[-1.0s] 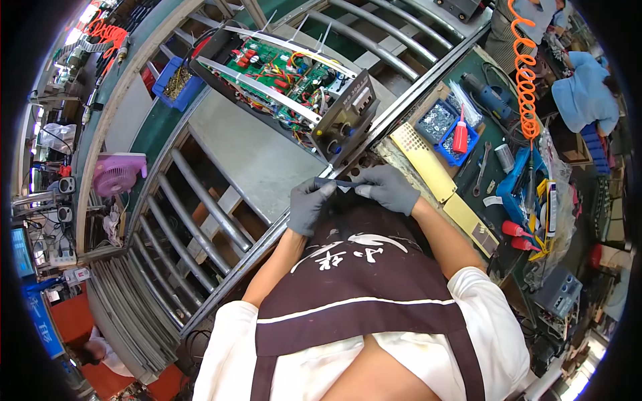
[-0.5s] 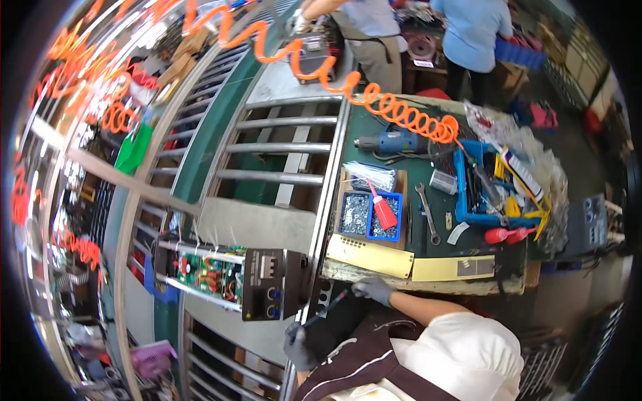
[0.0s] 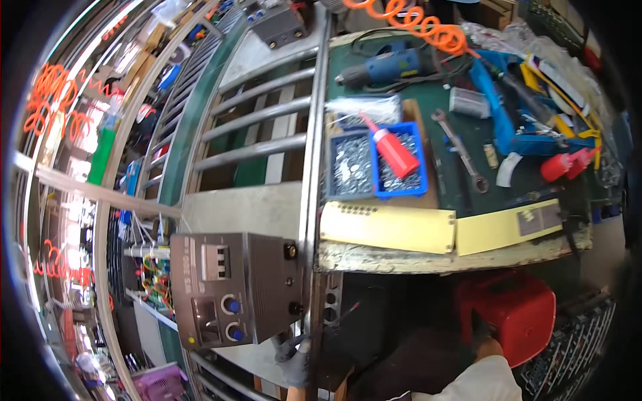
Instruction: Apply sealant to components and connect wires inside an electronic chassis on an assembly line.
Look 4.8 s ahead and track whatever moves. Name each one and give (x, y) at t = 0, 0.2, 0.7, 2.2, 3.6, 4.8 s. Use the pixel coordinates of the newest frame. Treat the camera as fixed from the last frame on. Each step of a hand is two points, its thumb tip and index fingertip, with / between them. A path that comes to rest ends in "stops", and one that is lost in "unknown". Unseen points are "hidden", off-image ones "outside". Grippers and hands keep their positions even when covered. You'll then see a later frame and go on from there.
thin dark label strip: (332, 323) (308, 308) (316, 302) (305, 347) (305, 342) (285, 326)
left hand: (306, 342)/(303, 338) (315, 343)/(312, 339) (327, 338)/(321, 332) (306, 374)/(303, 370) (301, 368)/(301, 362) (279, 359)/(284, 350)
right hand: (472, 327)/(472, 328) (465, 311)/(466, 311) (426, 278)/(428, 278) (319, 309)/(317, 308) (315, 307)/(312, 307) (293, 286)/(287, 285)

